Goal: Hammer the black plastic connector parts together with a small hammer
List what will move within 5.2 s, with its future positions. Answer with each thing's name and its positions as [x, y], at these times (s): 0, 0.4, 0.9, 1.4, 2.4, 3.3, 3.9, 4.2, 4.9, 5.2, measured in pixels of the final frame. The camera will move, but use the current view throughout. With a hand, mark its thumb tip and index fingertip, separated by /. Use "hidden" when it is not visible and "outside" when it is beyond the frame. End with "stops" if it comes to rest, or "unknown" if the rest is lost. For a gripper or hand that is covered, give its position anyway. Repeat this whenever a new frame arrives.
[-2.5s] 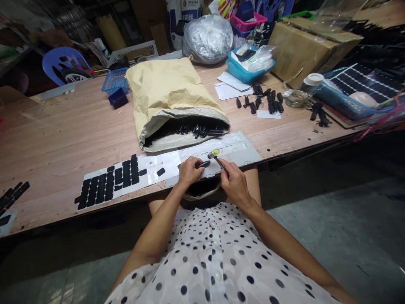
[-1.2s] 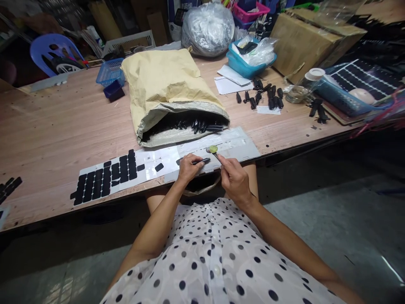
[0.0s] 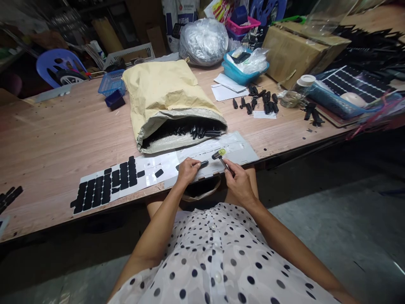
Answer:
small hammer with yellow and black head: [221, 159] [218, 155] [216, 158] [234, 148] [243, 135] [243, 136] [244, 135] [244, 137] [204, 163] [207, 159]
left hand: [199, 164]/[202, 164] [201, 169]/[204, 166] [201, 170]/[205, 167] [199, 166]/[203, 165] [195, 162]/[200, 160] [192, 159]/[194, 157] [198, 166]/[196, 162] [195, 170]/[196, 163] [202, 168]/[201, 167] [202, 168]/[201, 166]
right hand: [226, 169]/[219, 160] [225, 167]/[216, 156] [224, 172]/[213, 160] [240, 160]/[233, 149] [244, 145]/[241, 138] [243, 145]/[242, 137] [242, 144]/[242, 136] [245, 144]/[246, 139] [211, 174]/[202, 166] [215, 171]/[206, 163]

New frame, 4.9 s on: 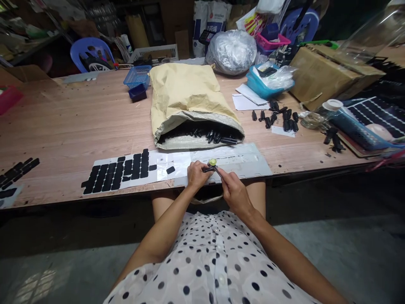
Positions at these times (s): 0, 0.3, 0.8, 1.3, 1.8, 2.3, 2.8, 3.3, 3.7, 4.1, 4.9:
small hammer with yellow and black head: [215, 167] [218, 164] [259, 148] [262, 146] [260, 147] [259, 148] [263, 147] [220, 166] [214, 168] [223, 164] [230, 164]
black plastic connector: [208, 169] [210, 168] [209, 170] [205, 195] hidden hidden hidden hidden hidden hidden hidden
left hand: [211, 172]/[210, 171] [210, 172]/[210, 170] [209, 172]/[208, 170] [202, 196]/[205, 193] [203, 163]/[206, 161] [192, 129]/[191, 130] [206, 170]/[206, 168] [208, 170]/[209, 167] [210, 169]/[209, 167] [208, 170]/[209, 168] [205, 165]/[207, 167]
right hand: [221, 180]/[213, 170] [225, 177]/[216, 167] [260, 158]/[259, 153] [264, 154]/[262, 152] [262, 154]/[261, 152] [261, 156]/[261, 153] [266, 155]/[264, 151] [227, 175]/[219, 166] [222, 177]/[214, 168] [229, 174]/[221, 165] [235, 174]/[229, 165]

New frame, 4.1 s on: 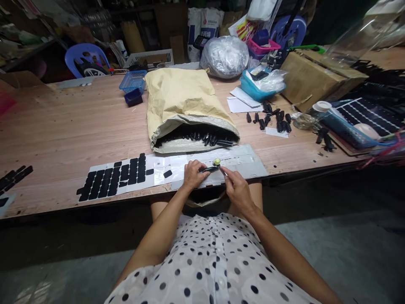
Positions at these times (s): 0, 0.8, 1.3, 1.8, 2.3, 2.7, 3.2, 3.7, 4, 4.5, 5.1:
small hammer with yellow and black head: [220, 166] [227, 166] [219, 168] [215, 170] [214, 170] [215, 170] [221, 167] [232, 165] [234, 167] [229, 167] [221, 165]
left hand: [206, 172]/[206, 170] [202, 167]/[204, 170] [203, 169]/[205, 170] [204, 170]/[207, 170] [204, 171]/[208, 171] [204, 171]/[208, 171] [202, 171]/[208, 171] [200, 167]/[205, 167] [211, 169]/[212, 166] [200, 167]/[200, 167] [199, 169]/[202, 169]
right hand: [226, 176]/[218, 167] [232, 176]/[226, 167] [225, 177]/[216, 168] [220, 181]/[212, 173] [221, 181]/[213, 170] [221, 182]/[213, 172] [224, 179]/[217, 170] [237, 176]/[230, 166] [237, 177]/[231, 169] [232, 178]/[227, 169] [226, 176]/[219, 167]

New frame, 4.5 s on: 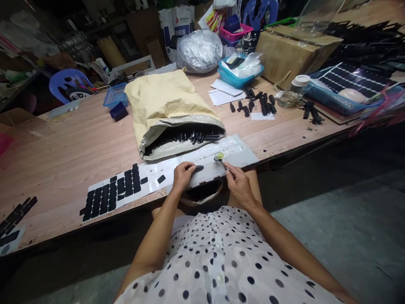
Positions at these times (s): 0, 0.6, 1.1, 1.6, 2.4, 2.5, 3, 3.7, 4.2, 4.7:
small hammer with yellow and black head: [221, 161] [213, 161] [211, 162] [206, 166] [209, 164] [212, 159] [215, 161] [207, 167] [206, 163] [213, 160]
left hand: [195, 166]/[194, 166] [194, 168]/[198, 168] [197, 168]/[199, 167] [199, 170]/[200, 168] [198, 170]/[200, 168] [198, 169]/[200, 168] [196, 168]/[199, 168] [198, 171]/[201, 169] [199, 173]/[202, 170] [195, 168]/[199, 167]
right hand: [226, 171]/[220, 163] [219, 170]/[212, 163] [217, 171]/[209, 163] [214, 174]/[205, 167] [217, 174]/[208, 166] [220, 170]/[212, 162] [221, 170]/[214, 163] [215, 176]/[205, 168] [216, 174]/[206, 165] [221, 170]/[213, 162]

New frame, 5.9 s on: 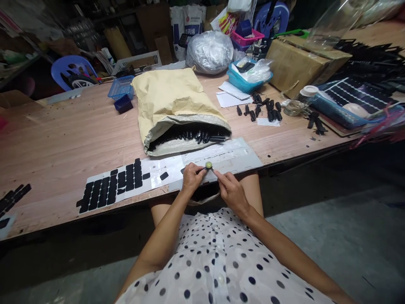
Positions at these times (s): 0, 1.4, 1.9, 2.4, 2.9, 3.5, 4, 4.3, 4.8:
small hammer with yellow and black head: [211, 169] [248, 136] [246, 135] [245, 136] [248, 136] [250, 136] [235, 161] [228, 168] [225, 166]
black plastic connector: hidden hidden [217, 140] [211, 159] [204, 169] [206, 169] stops
left hand: [203, 170]/[205, 169] [202, 200]/[203, 192] [211, 147]/[215, 141] [209, 161]/[209, 160] [204, 173]/[202, 166] [206, 174]/[204, 168] stops
right hand: [221, 178]/[211, 170] [250, 143]/[247, 139] [246, 145]/[245, 139] [247, 144]/[245, 139] [248, 144]/[247, 139] [252, 144]/[252, 139] [237, 176]/[234, 165] [231, 179]/[229, 171] [228, 178]/[226, 170]

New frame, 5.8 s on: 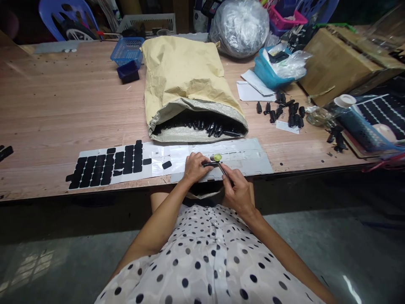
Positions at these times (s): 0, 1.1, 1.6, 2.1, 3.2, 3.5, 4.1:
small hammer with yellow and black head: [219, 164] [263, 146] [263, 143] stops
black plastic connector: [211, 164] [211, 158] [206, 156] [200, 162] hidden hidden hidden
black plastic connector: hidden hidden hidden hidden hidden [228, 136] [207, 164]
left hand: [211, 167]/[210, 165] [205, 158]/[204, 166] [200, 150]/[201, 164] [199, 159]/[202, 175] [221, 138]/[224, 137] [223, 138]/[225, 137] [207, 169]/[205, 163]
right hand: [223, 176]/[217, 164] [263, 157]/[261, 148] [263, 154]/[262, 146] stops

